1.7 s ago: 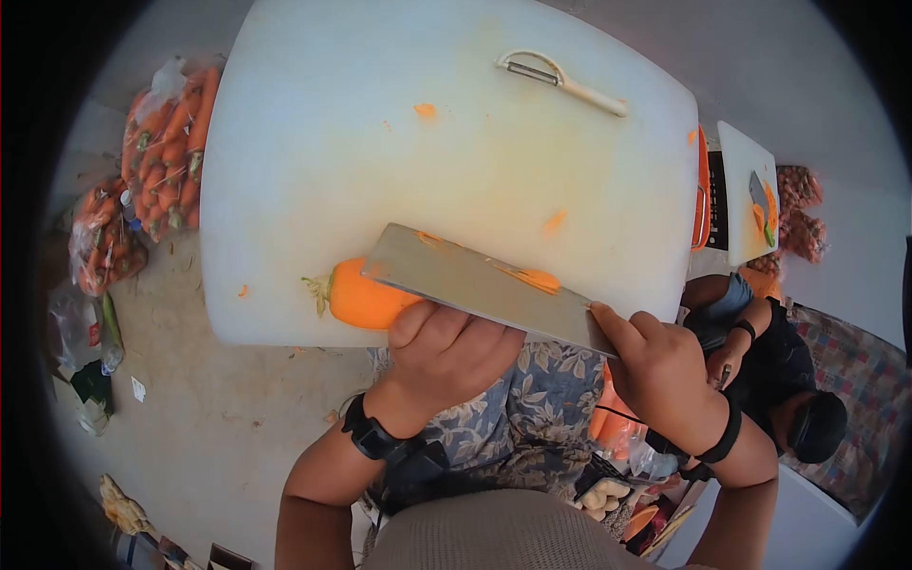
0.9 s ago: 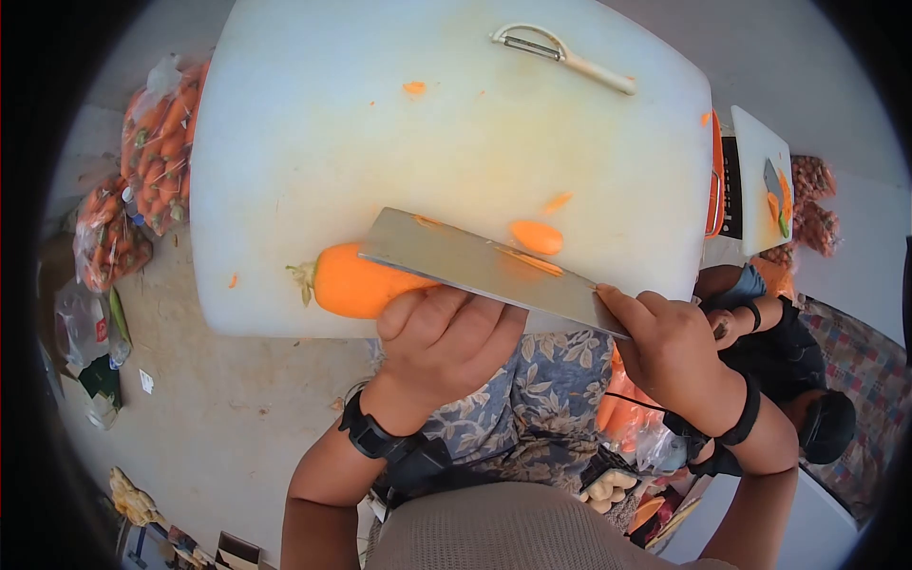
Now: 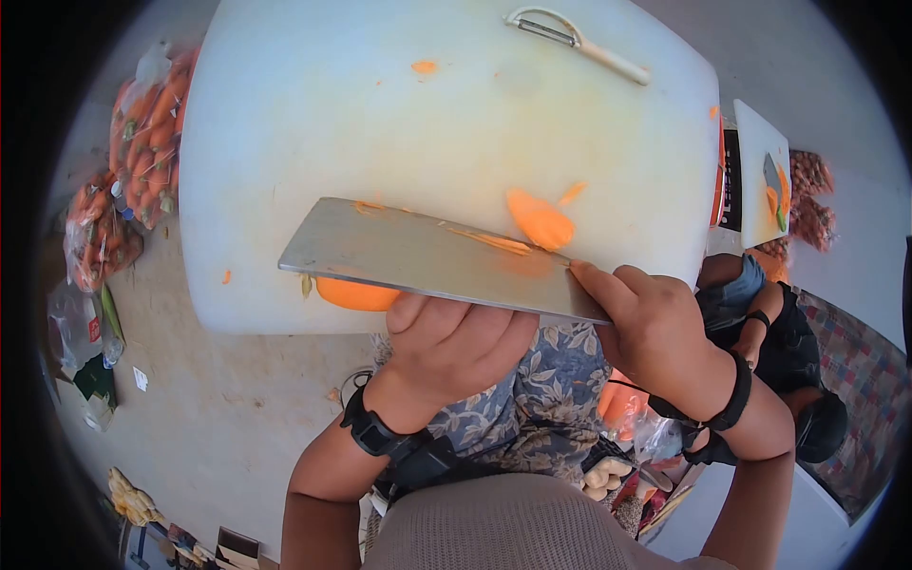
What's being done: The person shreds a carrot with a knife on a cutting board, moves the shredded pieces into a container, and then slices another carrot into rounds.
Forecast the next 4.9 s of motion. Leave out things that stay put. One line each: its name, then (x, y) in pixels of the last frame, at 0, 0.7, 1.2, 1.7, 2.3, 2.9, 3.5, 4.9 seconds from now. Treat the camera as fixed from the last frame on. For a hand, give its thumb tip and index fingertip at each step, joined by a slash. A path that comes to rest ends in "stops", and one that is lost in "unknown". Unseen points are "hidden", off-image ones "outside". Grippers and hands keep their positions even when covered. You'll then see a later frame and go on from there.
steel cleaver: (445, 259) (478, 264) (539, 312) (444, 269) (465, 254) (536, 307) (428, 244) (555, 308)
large peeled carrot: (388, 286) (402, 275) (408, 267) (373, 294) (399, 273) (409, 266) (400, 276) (417, 266)
right hand: (611, 317)/(587, 266) (624, 336)/(605, 286) (659, 390)/(653, 336) (612, 348)/(592, 287) (611, 332)/(601, 294) (656, 402)/(655, 348) (590, 322)/(579, 283) (657, 405)/(657, 359)

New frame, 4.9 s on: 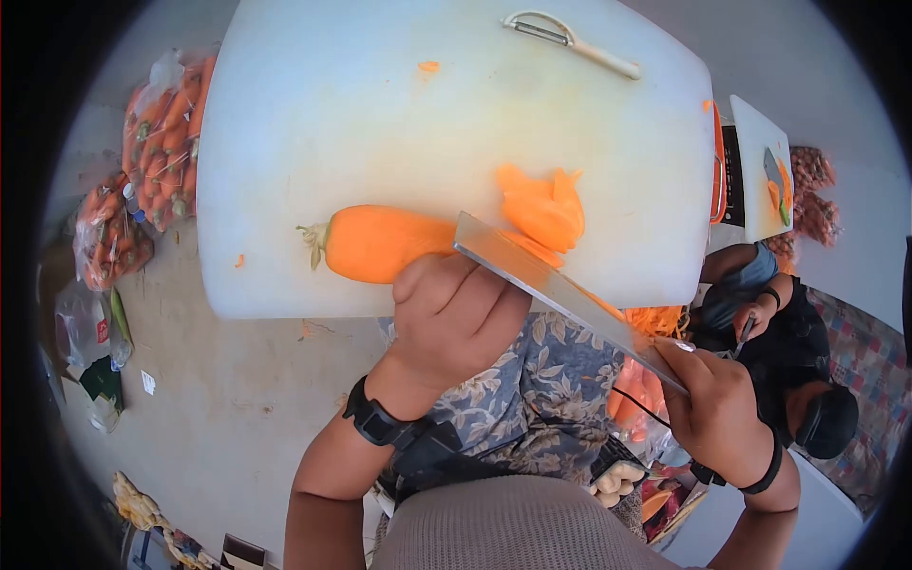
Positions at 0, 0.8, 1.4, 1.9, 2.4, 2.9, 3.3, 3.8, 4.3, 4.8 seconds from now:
steel cleaver: (559, 295) (524, 285) (419, 214) (571, 128) (691, 175) (696, 171) (701, 172) (701, 174) (696, 170) (693, 173)
large peeled carrot: (420, 245) (402, 239) (406, 249) (353, 212) (356, 137) stops
bunch of cut carrot pieces: (543, 208) (543, 208) (543, 208) (543, 208) (543, 208) (557, 198) (589, 212) (545, 198) (555, 205) (532, 224)
left hand: (500, 293)/(516, 279) (495, 300)/(513, 278) (505, 291)/(517, 277) (437, 237)/(450, 215) (445, 149)/(461, 111) (579, 219)/(589, 191) (621, 228)/(637, 221) (528, 232)/(554, 205) (584, 256)/(600, 195) (573, 261)/(553, 226)
right hand: (666, 392)/(663, 342) (652, 390)/(648, 336) (568, 297)/(570, 279) (645, 282)/(643, 258) (689, 264)/(683, 264) (680, 255)/(674, 250) stops

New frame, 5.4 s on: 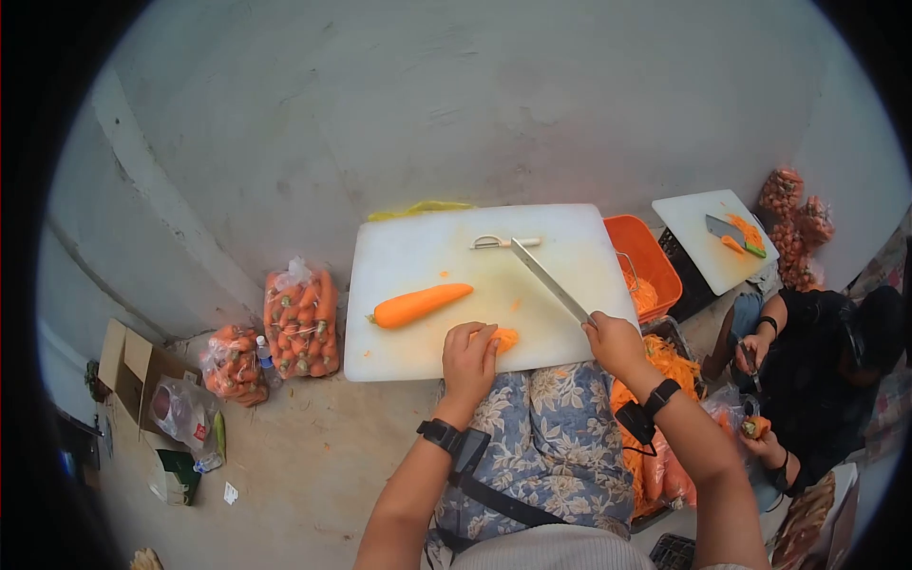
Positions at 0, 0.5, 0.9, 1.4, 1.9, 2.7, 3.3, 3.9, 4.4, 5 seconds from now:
steel cleaver: (550, 281) (486, 318) (494, 330) (497, 325) (500, 318) (501, 319) (506, 330) (506, 312) (502, 306) (507, 323)
right hand: (586, 327)/(596, 331) (554, 344)/(560, 340) (553, 353)/(561, 349) (553, 351)/(566, 349) (556, 351)/(569, 352) (557, 354)/(571, 356) (554, 360)/(568, 362) (558, 353)/(574, 356) (555, 352)/(570, 356) (555, 360)/(570, 363)

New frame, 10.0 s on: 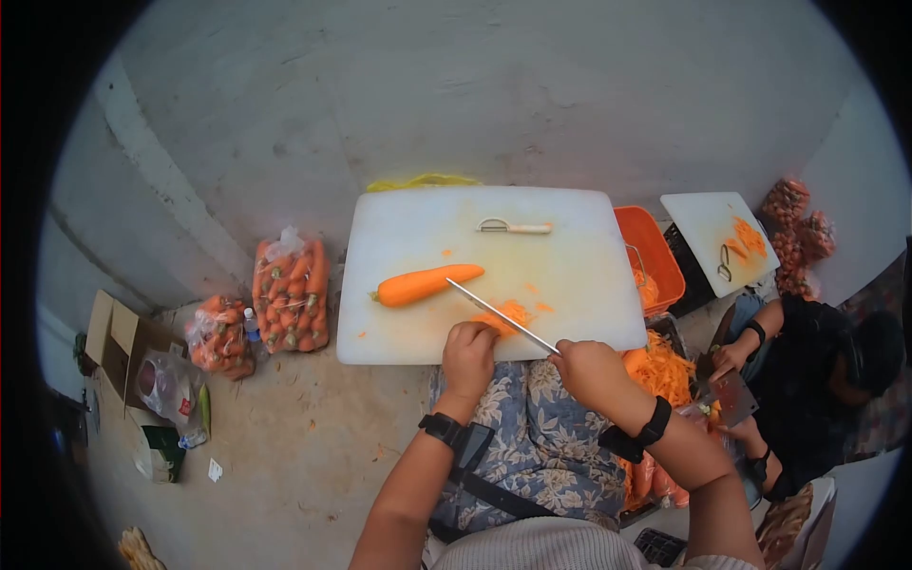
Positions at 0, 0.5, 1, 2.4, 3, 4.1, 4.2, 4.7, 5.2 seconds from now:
steel cleaver: (502, 315) (504, 316) (508, 297) (497, 325) (495, 326) (576, 284) (603, 274) (624, 256) (561, 287)
left hand: (492, 340)/(494, 334) (494, 339)/(495, 335) (494, 339)/(495, 335) (485, 339)/(483, 337) (479, 346)/(478, 341) (393, 330)/(389, 315) (393, 330)/(390, 316) (397, 329)/(391, 312) (434, 290)/(424, 265)
right hand: (554, 359)/(569, 363) (553, 356)/(566, 358) (559, 350)/(572, 355) (549, 365)/(562, 366) (551, 373)/(563, 373) (600, 319)/(609, 330) (622, 306)/(627, 318) (639, 302)/(642, 310) (601, 339)/(603, 335)

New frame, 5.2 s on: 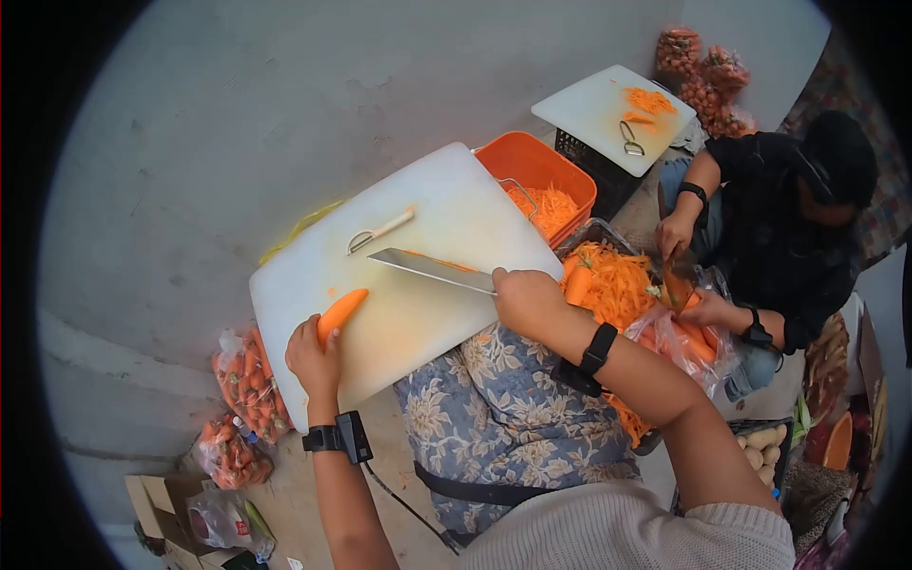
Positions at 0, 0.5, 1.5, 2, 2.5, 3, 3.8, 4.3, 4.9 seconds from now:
steel cleaver: (435, 269) (433, 280) (422, 361) (441, 372) (438, 362) (450, 278) (411, 369) (433, 400) (447, 401)
large peeled carrot: (333, 319) (405, 349) (394, 366) (405, 387) (380, 361) (393, 367) (405, 383) (413, 392) (417, 392)
left hand: (333, 333)/(314, 317) (411, 358)/(388, 340) (421, 375)/(417, 360) (438, 394)/(425, 376) (412, 355)/(402, 334) (390, 372)/(395, 359) (418, 407)/(410, 387) (419, 422)/(413, 400) (419, 426)/(416, 403)
right hand: (503, 297)/(505, 292) (497, 311)/(502, 300) (509, 354)/(476, 322) (526, 341)/(491, 316) (521, 335)/(484, 308) (497, 314)/(492, 302) (502, 328)/(473, 309) (511, 334)/(479, 318) (516, 332)/(485, 317)

